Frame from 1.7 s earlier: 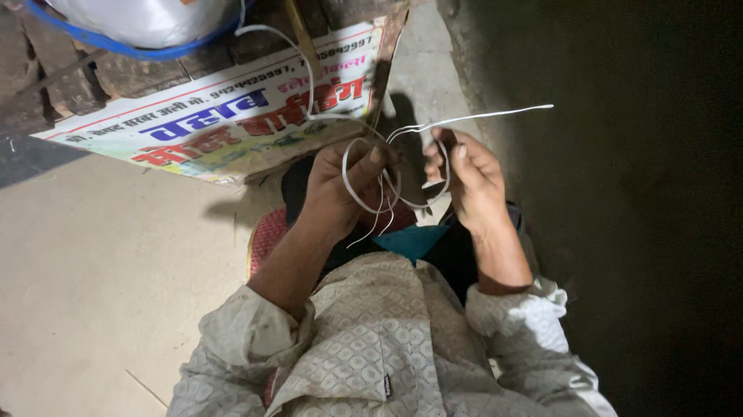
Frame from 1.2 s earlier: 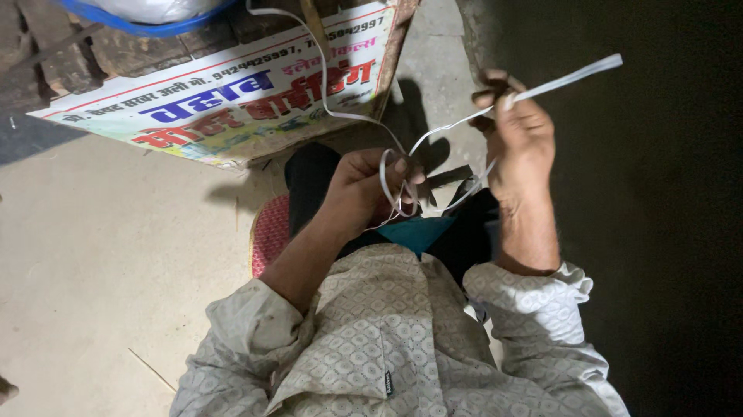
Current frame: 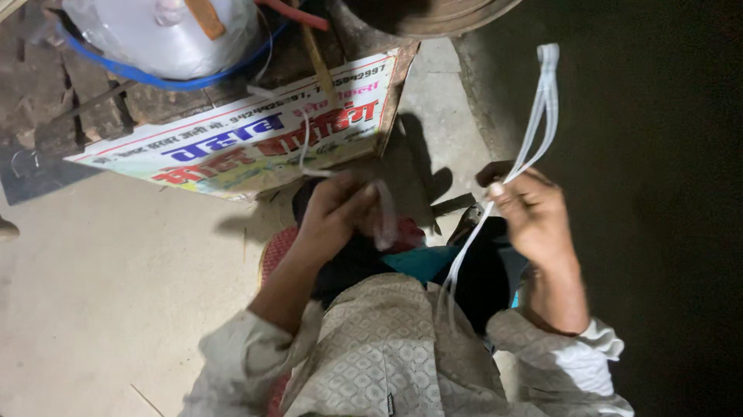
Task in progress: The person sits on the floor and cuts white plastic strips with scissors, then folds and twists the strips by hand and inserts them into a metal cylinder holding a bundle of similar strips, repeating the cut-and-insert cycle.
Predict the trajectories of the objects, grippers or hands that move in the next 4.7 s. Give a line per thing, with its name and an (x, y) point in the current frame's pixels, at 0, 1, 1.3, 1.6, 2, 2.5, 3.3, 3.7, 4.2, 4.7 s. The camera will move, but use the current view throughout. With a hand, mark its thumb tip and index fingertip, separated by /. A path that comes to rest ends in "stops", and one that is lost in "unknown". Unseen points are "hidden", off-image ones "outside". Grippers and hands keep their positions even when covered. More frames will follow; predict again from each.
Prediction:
folded white wire: (495, 199) (471, 155) (421, 178) (410, 187) (460, 217) (458, 212) (593, 143) (539, 116) (452, 116) (440, 124)
long translucent white plastic strip: (383, 214) (396, 102) (351, 86) (296, 40) (371, 64) (354, 51) (383, 152) (386, 157) (385, 159) (386, 143)
left hand: (373, 192)/(378, 197) (461, 138)/(467, 138) (359, 94)/(369, 100) (290, 71)/(310, 80) (394, 73)/(396, 100) (390, 72)/(389, 81) (377, 151)/(382, 141) (381, 162)/(385, 153) (377, 163)/(383, 154) (413, 78)/(409, 15)
right hand: (495, 187)/(491, 191) (470, 162)/(471, 162) (447, 213)/(444, 219) (471, 269)/(464, 276) (450, 221)/(464, 197) (479, 232)/(478, 223) (573, 124)/(577, 102) (515, 79)/(513, 79) (449, 118)/(455, 116) (441, 122)/(436, 101)

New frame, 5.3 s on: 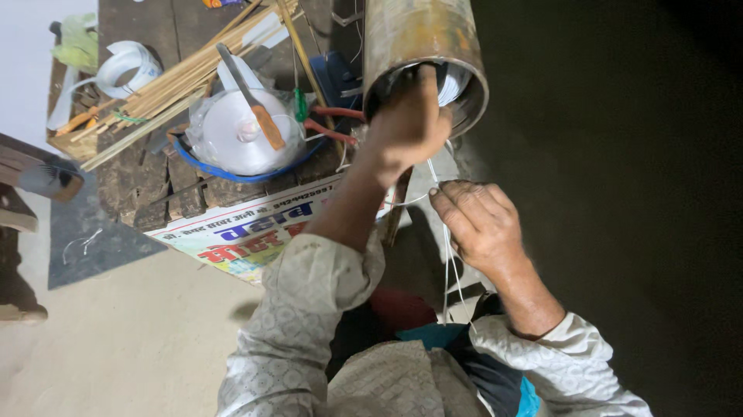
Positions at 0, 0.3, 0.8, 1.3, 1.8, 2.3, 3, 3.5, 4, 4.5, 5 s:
folded white wire: (435, 180) (437, 179) (436, 177) (432, 171) (433, 181) (439, 189) (433, 188) (432, 186) (427, 181) (432, 204) (434, 170)
long translucent white plastic strip: (409, 202) (418, 196) (413, 199) (409, 196) (414, 204) (425, 208) (416, 209) (416, 209) (415, 205) (409, 200) (419, 192)
left hand: (443, 105)/(427, 75) (444, 105)/(432, 95) (442, 101)/(433, 114) (446, 97)/(436, 112) (442, 96)/(431, 112) (428, 107)/(420, 84) (426, 99)/(419, 80) (425, 103)/(423, 79) (433, 99)/(426, 76) (427, 104)/(427, 74) (433, 92)/(427, 86)
right hand: (443, 209)/(436, 194) (448, 212)/(436, 191) (451, 208)/(436, 190) (452, 203)/(436, 187) (453, 217)/(438, 201) (455, 222)/(440, 205) (447, 218)/(434, 202) (448, 219)/(433, 202) (445, 215)/(431, 198) (442, 192)/(428, 171) (446, 203)/(433, 185)

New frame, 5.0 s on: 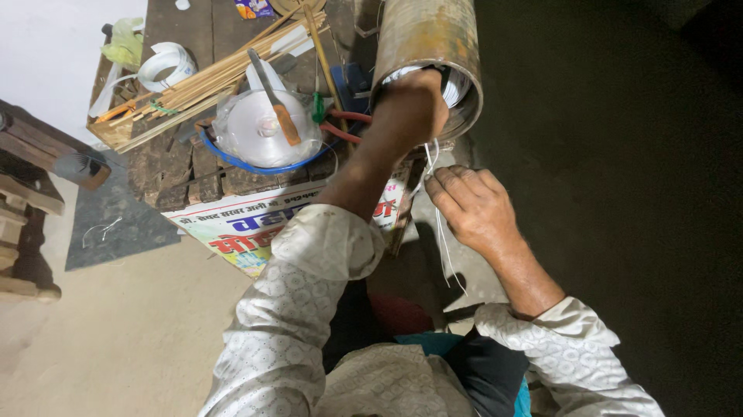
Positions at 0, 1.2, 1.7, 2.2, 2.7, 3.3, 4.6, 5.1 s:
folded white wire: (432, 164) (427, 167) (436, 152) (431, 137) stops
long translucent white plastic strip: (418, 185) (414, 187) (413, 184) (405, 211) (390, 216) (421, 209) (441, 172) (411, 173)
left hand: (438, 99)/(433, 94) (423, 98)/(426, 95) (423, 105)/(430, 82) (404, 135)/(412, 111) (394, 123)/(390, 111) (433, 134)/(426, 124) (408, 192)/(402, 165) (400, 178)/(407, 152)
right hand: (443, 197)/(431, 179) (441, 196)/(428, 177) (441, 186)/(436, 171) (434, 170)/(425, 144) (411, 195)/(417, 157) (439, 220)/(432, 202) (470, 169)/(451, 185) (423, 178)/(425, 176)

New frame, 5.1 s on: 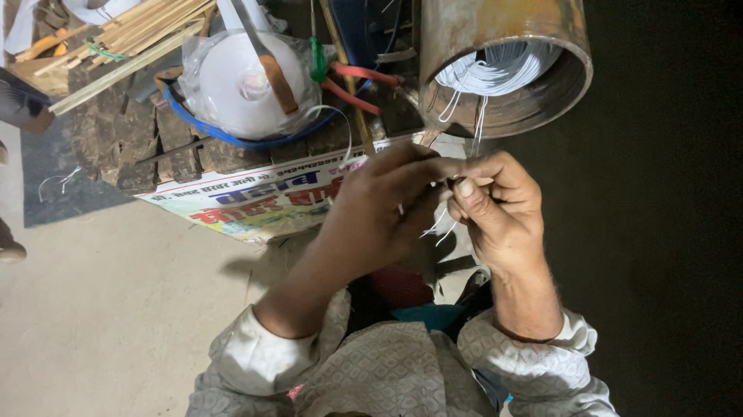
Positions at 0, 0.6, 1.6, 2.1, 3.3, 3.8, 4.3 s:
long translucent white plastic strip: (453, 183) (442, 178) (455, 134) (477, 131) (496, 142) (502, 142) (500, 136)
left hand: (442, 194)/(456, 162) (427, 179)/(427, 159) (425, 147)/(447, 90) (458, 132)/(469, 95) (473, 130)/(495, 103) (489, 124)/(502, 106) (483, 131)/(497, 102)
right hand: (464, 185)/(466, 180) (434, 178)/(452, 172) (471, 147)/(474, 150) (490, 144)/(491, 140) (511, 161)/(507, 157) (516, 159)/(511, 154) (514, 143)/(509, 135)

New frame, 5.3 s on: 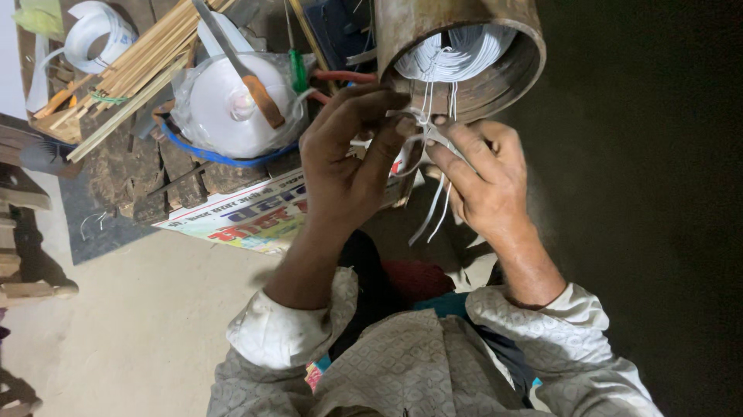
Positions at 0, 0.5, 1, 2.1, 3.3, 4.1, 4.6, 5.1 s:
folded white wire: (452, 114) (452, 153) (475, 211) (460, 306) (350, 44) (337, 29) stops
long translucent white plastic strip: (420, 130) (415, 123) (407, 108) (437, 177) (465, 114) (457, 109) (446, 123) (459, 116)
left hand: (402, 123)/(397, 102) (438, 114)/(420, 82) (432, 124)/(400, 75) (425, 119)/(412, 125) (385, 124)/(382, 109) (378, 145)/(371, 130) (377, 139)/(373, 127) (399, 135)/(390, 141)
right hand: (431, 170)/(434, 147) (461, 235)/(458, 248) (507, 298)/(494, 313) (502, 371)/(501, 371) (376, 142)/(373, 130) (428, 147)/(430, 136) (453, 154)/(460, 150) (486, 170)/(485, 161)

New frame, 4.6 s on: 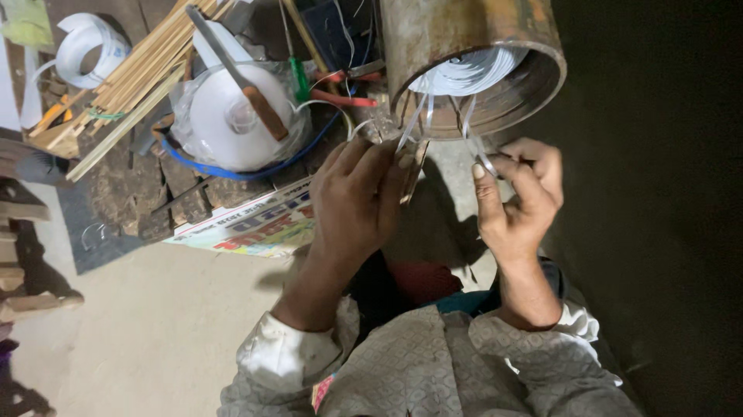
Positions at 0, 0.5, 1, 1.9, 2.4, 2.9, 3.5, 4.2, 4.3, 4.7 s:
long translucent white plastic strip: (474, 137) (489, 131) (484, 141) (488, 147) (499, 138) (457, 121) (426, 140) (479, 124) (475, 124) (475, 142)
left hand: (405, 158)/(399, 145) (430, 156)/(419, 160) (442, 157)/(440, 148) (457, 184)/(444, 180) (453, 164)/(445, 118) (424, 174)/(420, 154) (379, 250)/(386, 227) (427, 210)/(409, 162) (448, 200)/(429, 152) (444, 157)/(405, 124)
right hand: (478, 166)/(486, 163) (515, 183)/(514, 174) (468, 176)/(454, 178) (465, 163)/(451, 128) (485, 190)/(489, 178) (543, 187)/(516, 178) (546, 136)/(524, 129) (495, 165)/(513, 140) (485, 166)/(493, 155) (470, 205)/(477, 198)

